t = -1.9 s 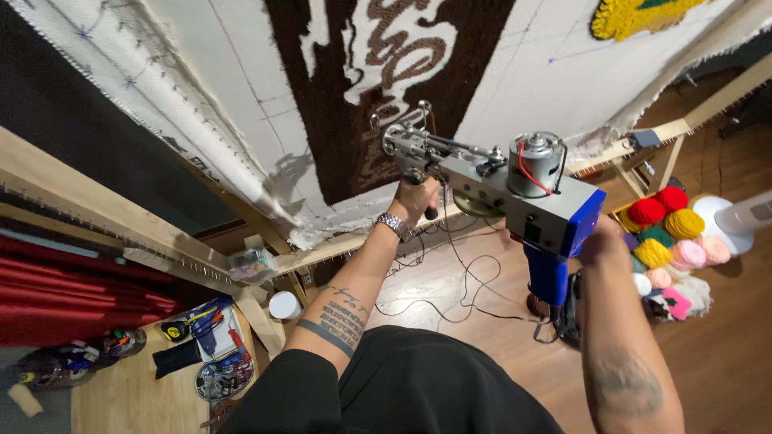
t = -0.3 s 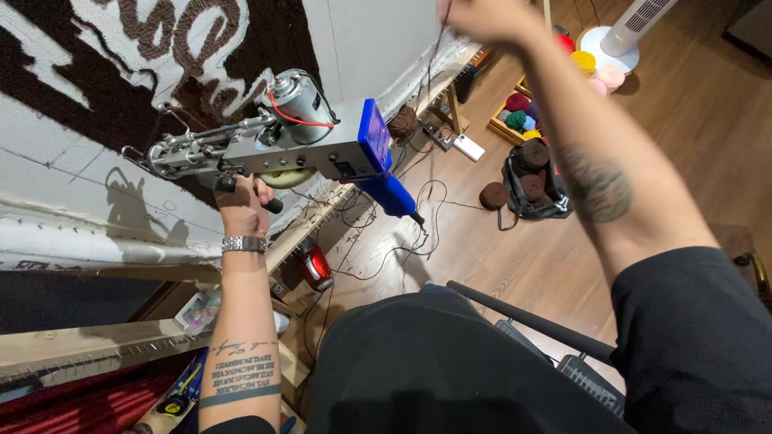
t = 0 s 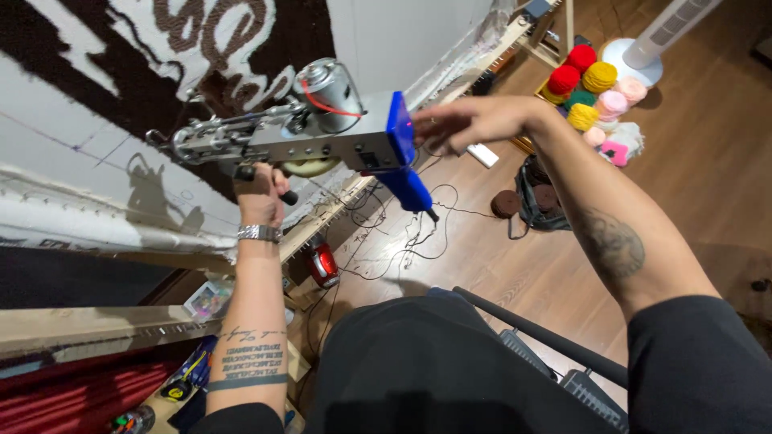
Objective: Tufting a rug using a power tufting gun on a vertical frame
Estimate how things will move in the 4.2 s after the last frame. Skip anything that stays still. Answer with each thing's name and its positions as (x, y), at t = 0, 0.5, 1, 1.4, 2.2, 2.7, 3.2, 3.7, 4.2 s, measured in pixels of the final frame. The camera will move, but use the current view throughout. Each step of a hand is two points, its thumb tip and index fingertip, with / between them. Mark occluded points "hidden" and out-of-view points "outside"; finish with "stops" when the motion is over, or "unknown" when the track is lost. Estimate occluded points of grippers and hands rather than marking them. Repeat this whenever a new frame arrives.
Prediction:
silver and blue tufting gun: (320, 142) (356, 110) (391, 129) (370, 141) (349, 132) (299, 133) (312, 134) (304, 125) (305, 123)
strand of brown yarn: (418, 85) (324, 190) (324, 190) (324, 190) (324, 190) hidden hidden hidden hidden
left hand: (269, 165)/(265, 169) (294, 141)/(288, 150) (314, 143)/(311, 140) (294, 148)/(290, 149) (280, 136)/(279, 140) (239, 122)/(205, 128) (216, 120)/(197, 117) (208, 113)/(187, 110) (203, 109)/(185, 108)
right hand: (446, 154)/(410, 122) (401, 158)/(402, 147) (401, 182)/(414, 180) (380, 186)/(388, 190) (371, 182)/(375, 183) (341, 189)/(351, 177) (329, 196)/(337, 169) (322, 190)/(333, 166) (325, 185)/(333, 162)

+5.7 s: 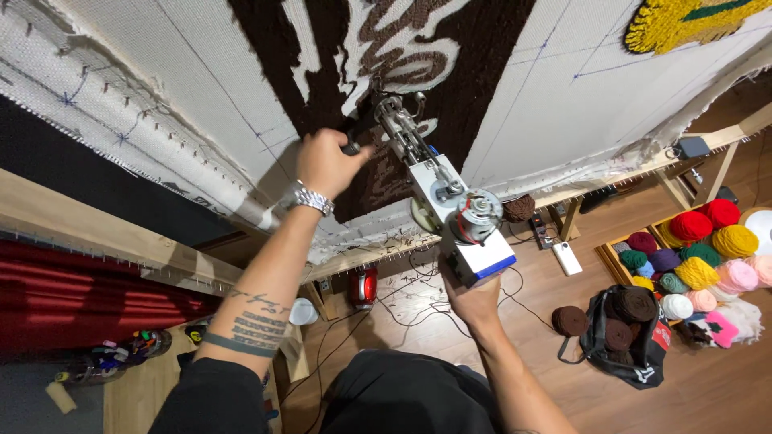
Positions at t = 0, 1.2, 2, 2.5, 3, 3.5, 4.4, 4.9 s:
silver and blue tufting gun: (443, 195) (537, 251) (497, 233) (488, 221) (480, 209) (480, 205) (491, 198) (490, 197)
strand of brown yarn: hidden (444, 276) (407, 263) (404, 251) (401, 243) (397, 238) stops
left hand: (372, 154)/(356, 154) (460, 228)/(461, 215) (430, 222)/(431, 219) (426, 212)/(427, 205) (424, 205)/(423, 198) (420, 203)/(421, 197) (418, 206)/(420, 204) (413, 204)/(416, 204)
right hand: (431, 260)/(453, 243) (523, 312)/(530, 317) (494, 303)/(496, 296) (486, 288)/(494, 280) (483, 276)/(487, 267) (482, 272)/(487, 262) (478, 263)/(485, 252) (480, 263)/(487, 250)

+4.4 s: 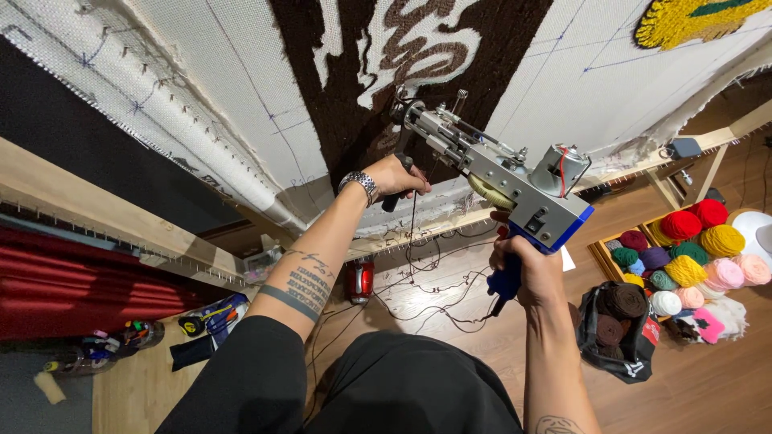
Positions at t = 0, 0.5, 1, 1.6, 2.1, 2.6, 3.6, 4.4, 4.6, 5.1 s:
silver and blue tufting gun: (503, 181) (502, 180) (489, 186) (444, 182) (454, 183) (454, 174) (460, 176) (521, 215) (532, 217) (522, 221)
strand of brown yarn: (413, 212) (412, 212) (420, 197) (420, 197) (420, 197) hidden hidden (459, 221) (468, 231) (451, 240)
left hand: (427, 190)/(429, 189) (422, 189)/(424, 189) (430, 168)/(422, 171) (383, 146)/(360, 138) (374, 136)/(357, 131) (374, 130)/(358, 126) (375, 125)/(356, 119) (463, 184)/(458, 180) (472, 180)/(468, 183) (459, 199)/(460, 196)
right hand: (493, 241)/(500, 230) (494, 242)/(501, 229) (484, 248)/(494, 238) (443, 242)/(451, 244) (445, 244)/(449, 251) (449, 233)/(453, 243) (456, 233)/(464, 238) (517, 280)/(522, 282) (518, 280)/(528, 278) (515, 285)/(515, 291)

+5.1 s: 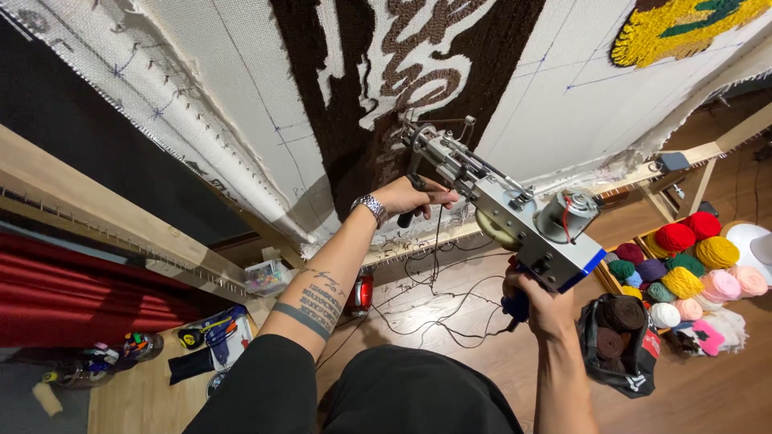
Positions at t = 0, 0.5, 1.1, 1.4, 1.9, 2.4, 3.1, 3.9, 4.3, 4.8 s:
silver and blue tufting gun: (509, 217) (496, 208) (481, 195) (464, 189) (459, 189) (435, 188) (446, 182) (446, 178) (450, 178) (492, 206)
strand of brown yarn: (439, 223) (426, 224) (423, 212) (418, 206) (418, 205) hidden hidden hidden hidden (455, 217)
left hand: (451, 198)/(452, 197) (439, 201)/(438, 195) (437, 183)/(433, 180) (428, 169)/(425, 171) (422, 170)/(418, 169) (396, 164)/(372, 162) (384, 147)/(364, 145) (380, 142)/(360, 135) (384, 140)/(361, 135) (447, 181)/(439, 178)
right hand: (503, 276)/(503, 280) (494, 268)/(498, 260) (481, 248)/(486, 242) (476, 248)/(475, 243) (464, 241)/(464, 246) (444, 248)/(454, 238) (439, 240)/(447, 244) (437, 240)/(457, 225) (442, 239)/(461, 225) (494, 267)/(500, 262)

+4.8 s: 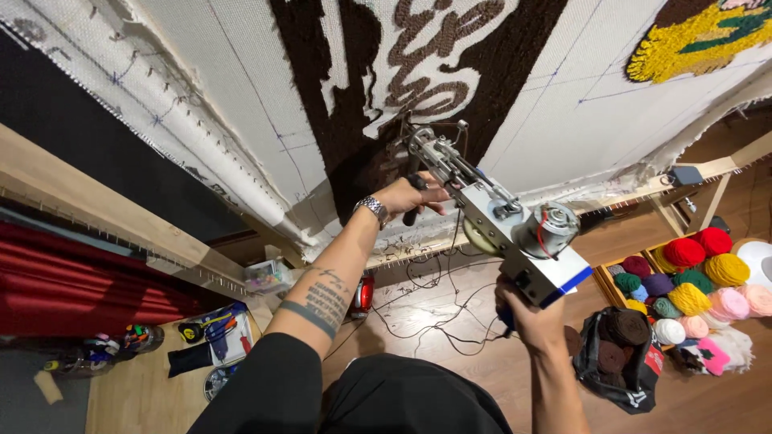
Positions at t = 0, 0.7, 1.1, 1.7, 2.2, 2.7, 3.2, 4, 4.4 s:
silver and blue tufting gun: (495, 223) (530, 243) (510, 229) (497, 217) (475, 194) (451, 193) (453, 190) (463, 193) (512, 221)
strand of brown yarn: (456, 231) (456, 246) (435, 246) (435, 238) (436, 230) stops
left hand: (450, 195)/(442, 191) (461, 220)/(460, 218) (443, 219)/(445, 217) (441, 209)/(443, 206) (436, 181)/(433, 185) (395, 157)/(370, 154) (389, 154)/(372, 151) (398, 156)/(378, 160) (461, 198)/(459, 186)
right hand: (493, 287)/(500, 282) (521, 307)/(526, 314) (504, 293)/(511, 287) (496, 280)/(502, 271) (481, 260)/(486, 253) (446, 248)/(458, 249) (445, 250)/(460, 240) (462, 257)/(470, 261) (507, 288)/(514, 284)

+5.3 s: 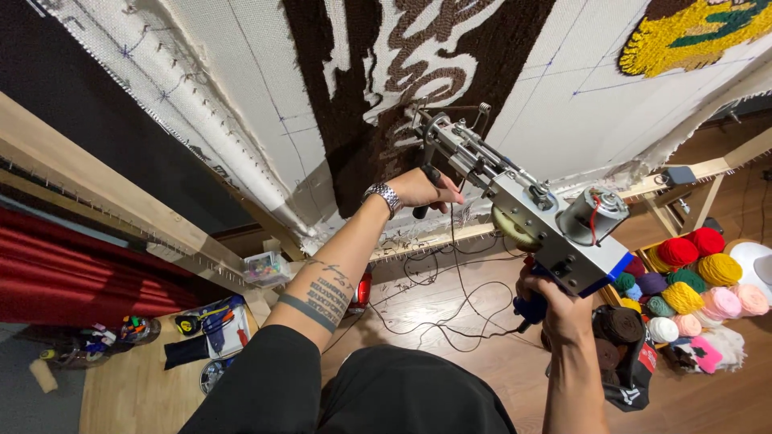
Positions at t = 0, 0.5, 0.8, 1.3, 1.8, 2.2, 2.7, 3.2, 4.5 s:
silver and blue tufting gun: (528, 215) (523, 211) (518, 209) (506, 203) (496, 192) (466, 179) (453, 179) (453, 180) (515, 210)
strand of brown yarn: (452, 223) (450, 223) (445, 223) (442, 219) (442, 208) (431, 200) hidden hidden hidden
left hand: (463, 200)/(462, 194) (457, 203)/(454, 200) (455, 204)/(451, 200) (455, 199)/(450, 196) (449, 183)/(443, 181) (428, 160)/(424, 164) (400, 148)/(374, 146) (395, 142)/(373, 140) (465, 187)/(463, 179)
right hand: (518, 277)/(527, 274) (515, 272)/(517, 272) (508, 270)/(512, 265) (499, 263)/(502, 253) (491, 248)/(495, 241) (461, 230)/(473, 223) (442, 240)/(458, 238) (443, 236)/(450, 244) (515, 275)/(518, 276)

